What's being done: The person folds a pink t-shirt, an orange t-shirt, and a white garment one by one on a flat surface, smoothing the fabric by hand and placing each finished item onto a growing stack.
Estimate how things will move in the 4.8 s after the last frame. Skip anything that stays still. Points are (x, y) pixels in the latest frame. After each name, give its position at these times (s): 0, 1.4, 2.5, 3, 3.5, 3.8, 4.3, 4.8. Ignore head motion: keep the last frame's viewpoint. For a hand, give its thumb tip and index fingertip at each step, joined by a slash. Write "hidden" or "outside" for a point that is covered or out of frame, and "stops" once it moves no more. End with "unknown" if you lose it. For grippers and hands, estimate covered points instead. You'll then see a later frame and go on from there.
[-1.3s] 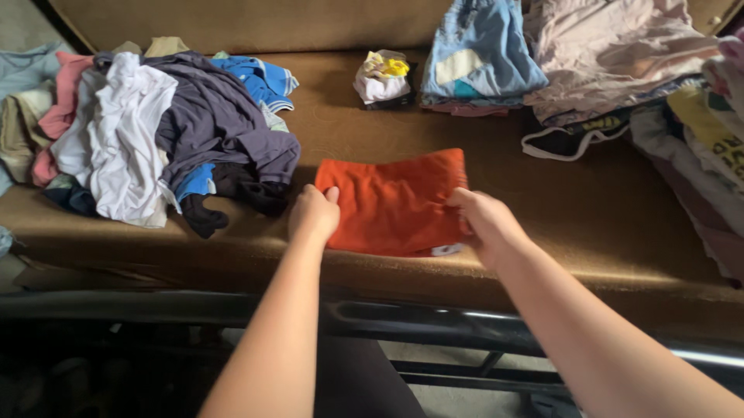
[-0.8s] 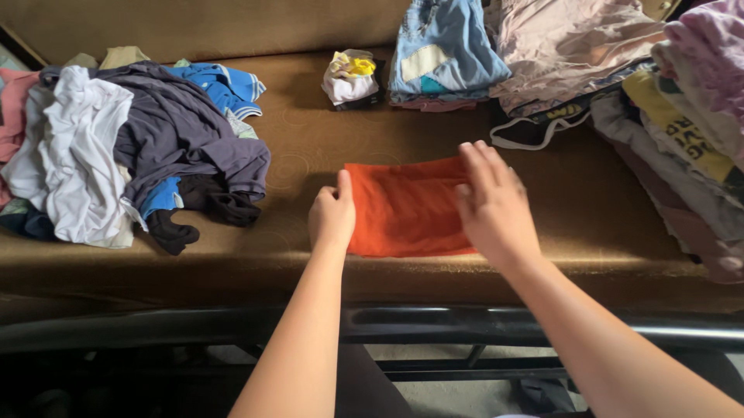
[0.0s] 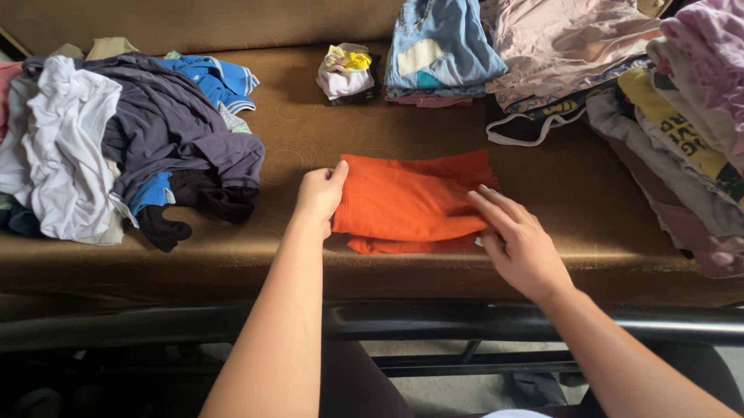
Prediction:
orange t-shirt with white lettering: (412, 202) (425, 210) (402, 222) (377, 188) (439, 202) (441, 212) (445, 217) (449, 220)
left hand: (344, 163)/(346, 187) (438, 217)/(393, 170) (381, 178)/(413, 165) (345, 167)/(382, 136) (355, 215)/(381, 229) (407, 255)/(410, 257) (436, 178)/(430, 148) (435, 162)/(432, 145)
right hand: (482, 244)/(464, 197) (451, 190)/(451, 166) (364, 169)/(356, 182) (493, 144)/(442, 194) (503, 171)/(512, 159) (479, 190)/(482, 190) (444, 181)/(447, 155) (452, 162)/(446, 155)

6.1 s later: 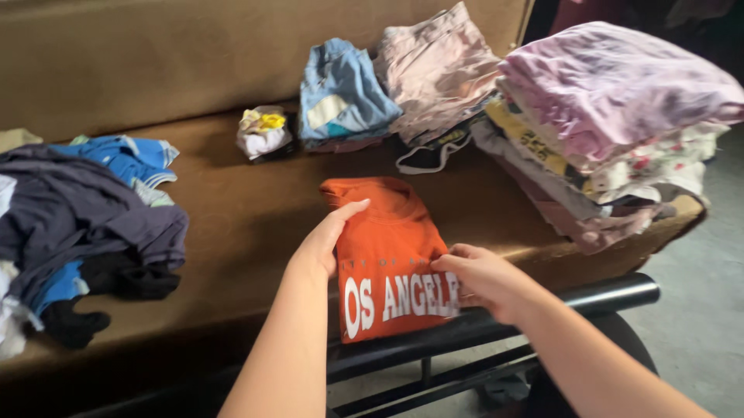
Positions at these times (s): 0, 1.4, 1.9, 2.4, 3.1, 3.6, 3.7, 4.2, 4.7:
orange t-shirt with white lettering: (391, 258) (483, 164) (631, 85) (631, 80) (605, 96) (631, 72) stops
tall stack of folded shirts: (604, 134) (604, 134) (604, 134) (604, 134) (604, 134) (651, 137) (658, 136) (637, 149) (615, 144)
left hand: (365, 203)/(375, 209) (397, 138)/(410, 121) (557, 75)/(554, 73) (599, 21)/(570, 24) (594, 67)/(580, 59) (589, 87)/(517, 97) (593, 91)/(523, 123) (582, 83)/(542, 119) (556, 117)/(589, 153)
right hand: (437, 262)/(432, 260) (552, 168)/(555, 137) (715, 99)/(719, 95) (668, 26)/(679, 9) (633, 73)/(629, 74) (715, 87)/(711, 89) outside/(730, 76) outside (702, 153)/(631, 137)

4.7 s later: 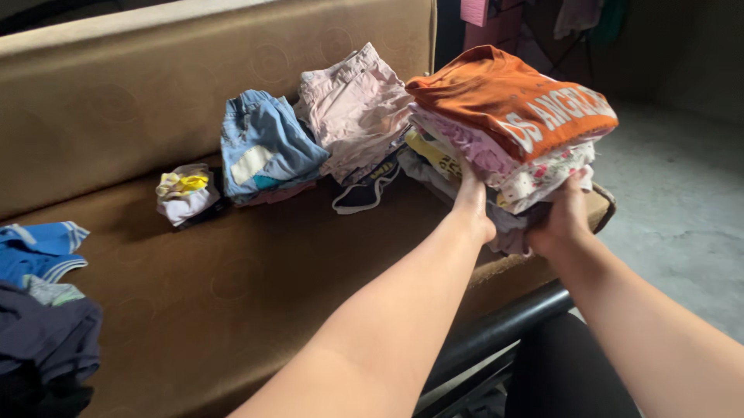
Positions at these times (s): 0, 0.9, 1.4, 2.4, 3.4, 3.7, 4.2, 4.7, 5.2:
white tank top: hidden hidden hidden outside outside outside outside (207, 293) (288, 297)
tall stack of folded shirts: (509, 172) (488, 180) (379, 253) stops
black tank top: (46, 397) (46, 397) (46, 397) (46, 397) (68, 383) (43, 409) stops
left hand: (459, 147)/(500, 172) (392, 235)/(370, 208) (377, 251)/(362, 229) (43, 395)/outside outside outside (11, 352)/outside (278, 284)/(264, 246) (256, 276)/(301, 268)
right hand: (587, 166)/(530, 155) (500, 228)/(512, 226) (453, 235)/(455, 233) (122, 339)/(123, 326) (42, 369)/(61, 342) (75, 354)/(89, 334) (61, 349)/(48, 372) (289, 219)/(271, 219) (369, 255)/(353, 251)

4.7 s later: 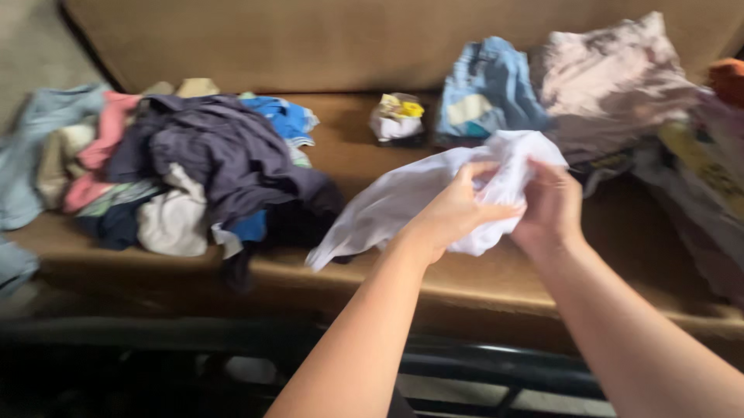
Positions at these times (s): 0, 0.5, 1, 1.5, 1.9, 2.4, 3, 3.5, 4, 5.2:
white tank top: (448, 192) (506, 224) (550, 221) (556, 218) (510, 228) (504, 257) (483, 273) (478, 253) (481, 260) (489, 275)
left hand: (512, 206)/(495, 173) (475, 198)/(510, 207) (525, 228)/(523, 230) (449, 198)/(463, 192) (430, 200)/(435, 186) (495, 253)/(514, 231) (455, 202)/(466, 215) (415, 157)/(428, 169) (407, 170)/(412, 191) (351, 208)/(374, 219)
right hand: (522, 158)/(502, 154) (580, 222)/(560, 214) (600, 199)/(560, 194) (635, 196)/(594, 180) (574, 214)/(576, 197) (531, 235)/(509, 205) (508, 258)/(492, 262) (526, 209)/(519, 215) (543, 214)/(540, 231) (606, 170)/(543, 197)

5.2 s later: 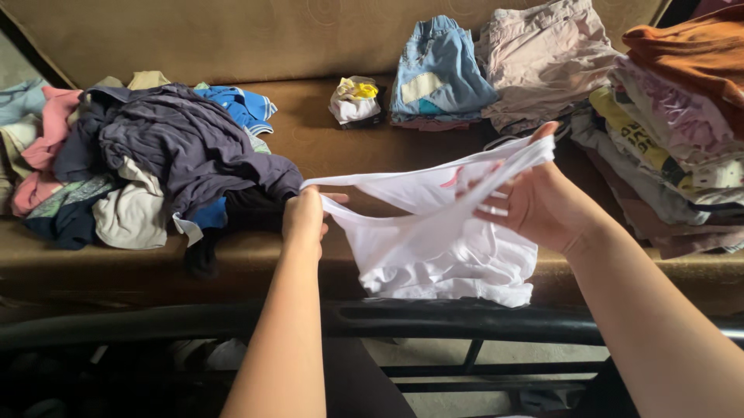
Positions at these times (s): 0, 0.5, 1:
white tank top: (442, 238) (432, 230) (456, 250)
left hand: (312, 188)/(336, 199) (367, 135)/(385, 143) (435, 211)/(423, 245)
right hand: (536, 133)/(485, 162) (418, 289)/(397, 264) (511, 115)/(470, 206)

